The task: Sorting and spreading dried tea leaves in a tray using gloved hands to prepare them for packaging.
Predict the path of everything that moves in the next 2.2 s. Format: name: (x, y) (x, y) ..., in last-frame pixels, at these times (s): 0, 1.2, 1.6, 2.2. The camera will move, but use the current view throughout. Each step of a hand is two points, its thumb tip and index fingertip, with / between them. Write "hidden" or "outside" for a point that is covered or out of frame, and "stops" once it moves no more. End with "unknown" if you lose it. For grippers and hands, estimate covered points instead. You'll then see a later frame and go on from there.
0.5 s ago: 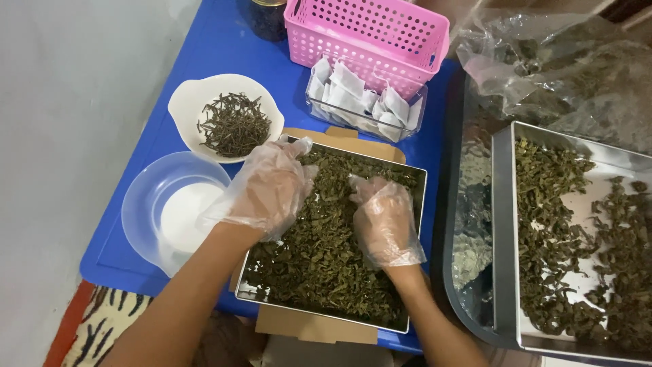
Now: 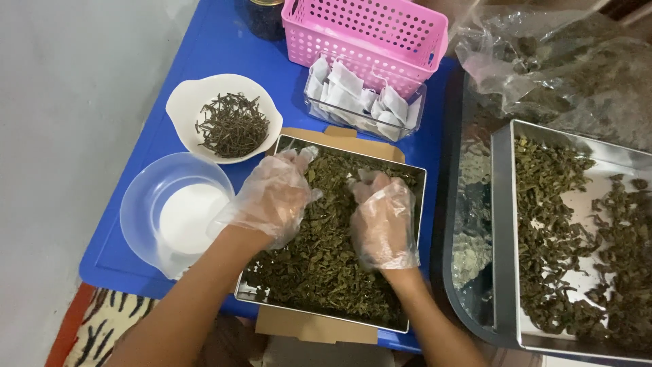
left hand: (306, 200)/(341, 174) (288, 159)/(292, 140) (268, 164)/(265, 159) (291, 191)/(309, 171)
right hand: (357, 188)/(353, 176) (369, 193)/(351, 163) (361, 195)/(350, 191) (351, 193)/(349, 176)

